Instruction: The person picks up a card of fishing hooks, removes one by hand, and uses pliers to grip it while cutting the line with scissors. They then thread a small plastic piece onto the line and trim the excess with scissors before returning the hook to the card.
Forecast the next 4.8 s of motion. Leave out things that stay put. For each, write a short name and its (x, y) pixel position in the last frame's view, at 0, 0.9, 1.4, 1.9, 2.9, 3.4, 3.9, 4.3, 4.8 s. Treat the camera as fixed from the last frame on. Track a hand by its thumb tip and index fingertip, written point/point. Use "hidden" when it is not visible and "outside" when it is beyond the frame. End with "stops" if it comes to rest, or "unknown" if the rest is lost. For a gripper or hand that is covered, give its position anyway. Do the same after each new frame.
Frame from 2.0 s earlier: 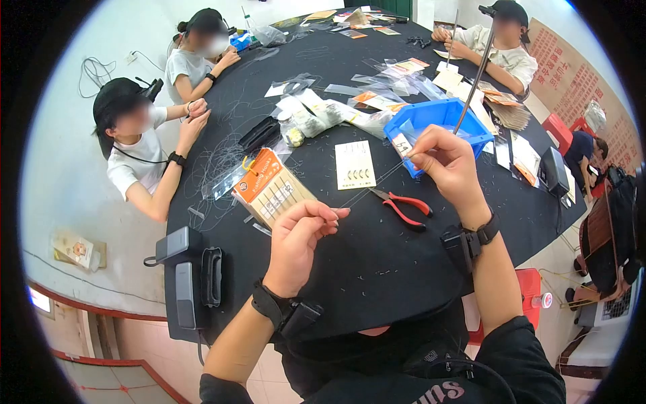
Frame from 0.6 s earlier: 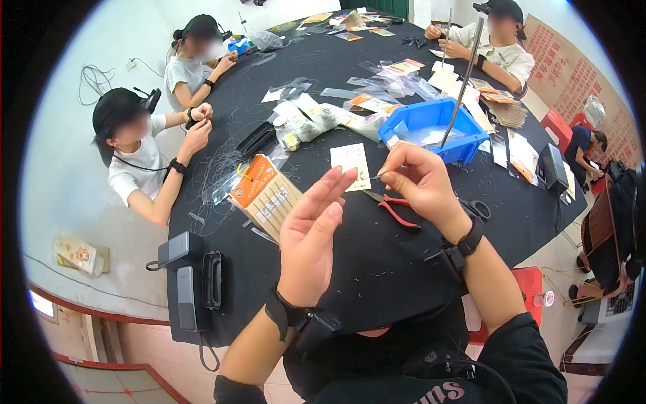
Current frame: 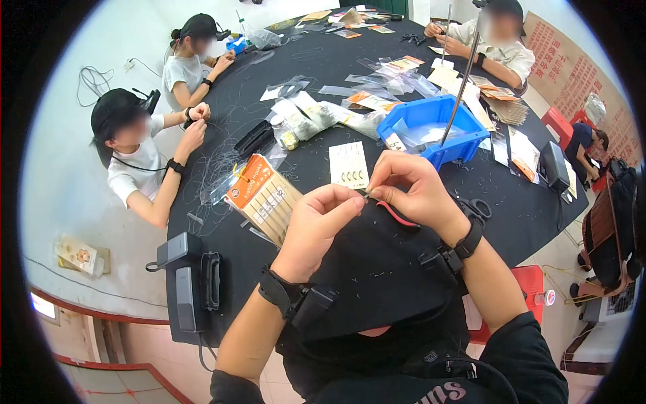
small fishing hooks tied to clear line: (366, 195) (362, 211) (363, 215) (364, 222) (364, 220) (366, 220) (366, 224) stops
left hand: (360, 202)/(362, 200) (357, 218)/(359, 215) (357, 223)/(359, 223) (360, 227)/(360, 231) (357, 224)/(359, 226) (362, 228)/(363, 229) (361, 229)/(361, 233) (363, 235)/(364, 233) (365, 232)/(368, 233)
right hand: (373, 192)/(377, 189) (368, 212)/(369, 203) (371, 212)/(367, 207) (373, 218)/(368, 215) (372, 220)/(367, 213) (373, 219)/(367, 215) stops

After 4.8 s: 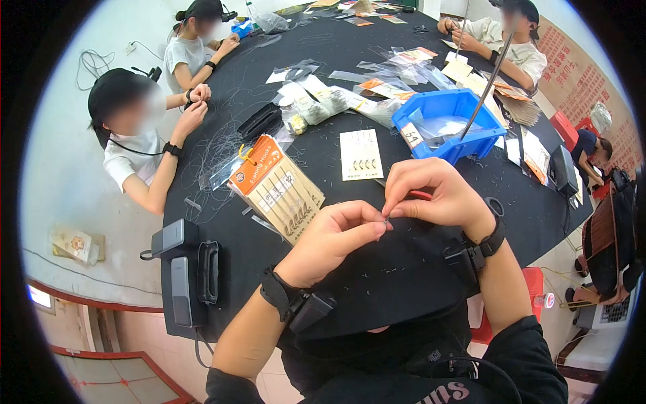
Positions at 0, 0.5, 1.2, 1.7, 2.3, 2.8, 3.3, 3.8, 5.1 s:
small fishing hooks tied to clear line: (388, 220) (383, 214) (379, 220) (382, 212) (385, 215) (386, 218) (385, 220) (387, 217) (374, 206)
left hand: (384, 226)/(386, 227) (375, 220)/(380, 224) (374, 225)/(376, 227) (374, 220)/(376, 222) (379, 223)/(381, 223) (381, 226)/(382, 225) (381, 226)/(380, 228) (383, 225)/(386, 229) (372, 215)/(374, 216)
right hand: (395, 216)/(392, 210) (393, 216)/(385, 204) (386, 222)/(385, 216) (387, 212)/(384, 204) (390, 213)/(392, 205) (391, 216)/(391, 208) (390, 219)/(390, 212) (387, 213)/(393, 207) (396, 179)/(403, 176)

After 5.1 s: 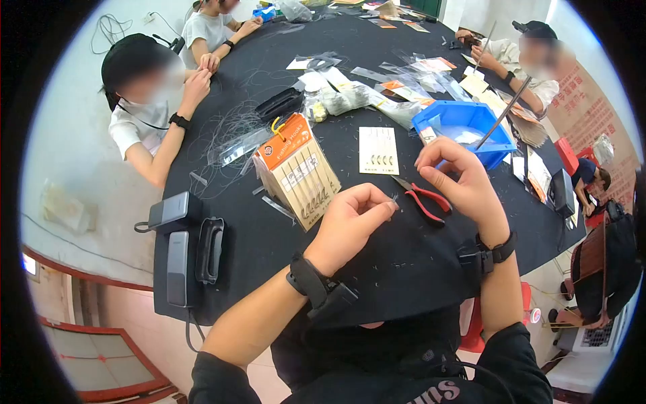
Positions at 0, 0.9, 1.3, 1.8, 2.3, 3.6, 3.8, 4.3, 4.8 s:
small fishing hooks tied to clear line: (395, 199) (378, 182) (378, 181) (381, 184) (383, 186) (388, 190) (389, 191) (391, 193) (394, 195)
red-handled needle-nose pliers: (421, 197) (428, 170) (422, 179) (418, 192) (414, 196) (420, 210) (425, 210) (429, 210) (433, 210)
left hand: (392, 207)/(393, 209) (377, 190)/(379, 192) (376, 189)/(374, 192) (379, 193)/(380, 194) (383, 196)/(380, 198) (387, 200)/(383, 203) stops
right hand: (421, 175)/(427, 173) (432, 185)/(436, 187) (430, 208)/(440, 197) (432, 220)/(439, 207) (428, 222)/(437, 211) (437, 211)/(440, 230) (442, 202)/(445, 228) (446, 191)/(451, 222) (449, 189)/(456, 220)

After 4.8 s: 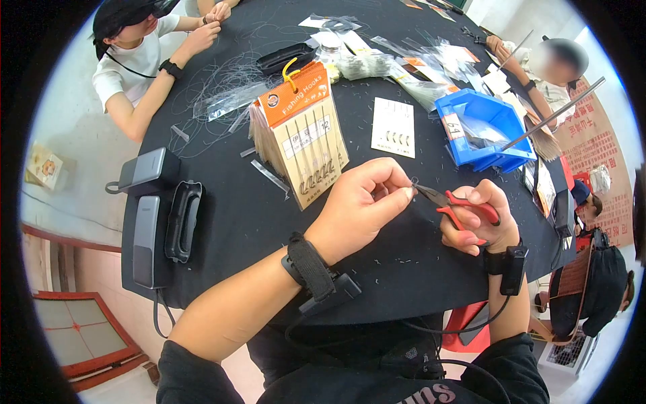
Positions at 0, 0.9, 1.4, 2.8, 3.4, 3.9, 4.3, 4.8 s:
small fishing hooks tied to clear line: (415, 184) (423, 192) (427, 212) (434, 223) (437, 227) (437, 233) (437, 234) (438, 223)
red-handled needle-nose pliers: (452, 208) (464, 167) (441, 185) (452, 196) (458, 200) (457, 205) (457, 207) (459, 196)
left hand: (409, 194)/(405, 195) (417, 201)/(413, 204) (419, 220)/(413, 222) (429, 229)/(420, 229) (430, 231)/(425, 232) (428, 238)/(427, 240) (430, 242)/(425, 252) (431, 229)/(426, 238)
right hand: (477, 189)/(478, 226) (444, 202)/(449, 185) (434, 218)/(436, 201) (439, 231)/(441, 210) (441, 231)/(447, 214) (441, 236)/(446, 219) (440, 235)/(449, 220) (442, 228)/(449, 210)

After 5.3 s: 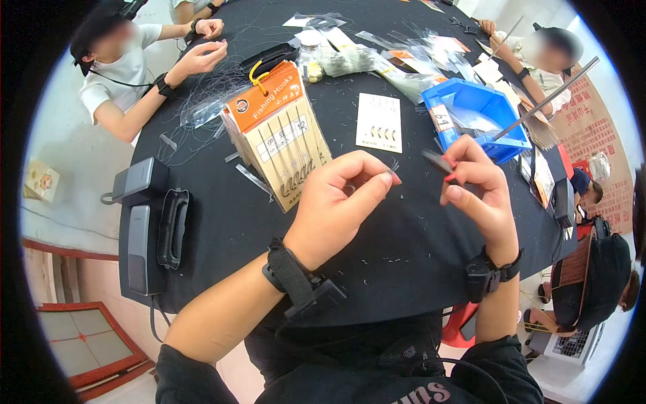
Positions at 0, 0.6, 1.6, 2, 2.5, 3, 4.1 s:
small fishing hooks tied to clear line: (394, 167) (389, 163) (396, 169) (395, 170) (399, 178) (400, 182) (405, 184)
red-handled needle-nose pliers: (448, 171) (430, 186) (428, 186) (426, 185) (432, 204) (433, 207) (442, 210)
left hand: (387, 180)/(390, 183) (382, 175)/(388, 177) (387, 187)/(389, 188) (387, 186)/(388, 188) (394, 192)/(396, 195) (396, 195)/(396, 201) (397, 199)/(401, 200)
right hand: (446, 195)/(449, 197) (433, 217)/(441, 214) (430, 216)/(435, 211) (430, 208)/(432, 208) (444, 205)/(451, 233) (448, 203)/(457, 235) (454, 193)/(470, 232)

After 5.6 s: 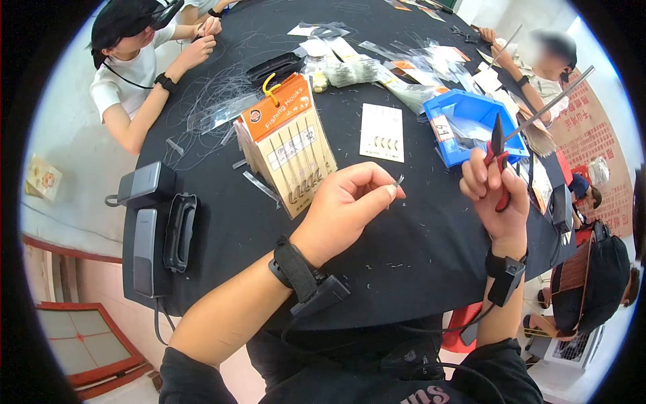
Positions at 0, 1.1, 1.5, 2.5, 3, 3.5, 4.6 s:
small fishing hooks tied to clear line: (400, 180) (420, 224) (419, 225) (398, 177) (405, 184) stops
red-handled needle-nose pliers: (498, 162) (439, 201) (440, 205) (444, 194) (438, 198) (432, 200) (432, 198)
left hand: (395, 190)/(397, 196) (414, 229)/(408, 238) (409, 229)/(404, 238) (389, 190)/(393, 192) (391, 199)/(394, 200) stops
right hand: (511, 176)/(494, 192) (426, 229)/(431, 212) (427, 225)/(437, 214) (438, 219)/(443, 207) (432, 228)/(440, 215) (429, 229)/(437, 215) (430, 226)/(433, 211)

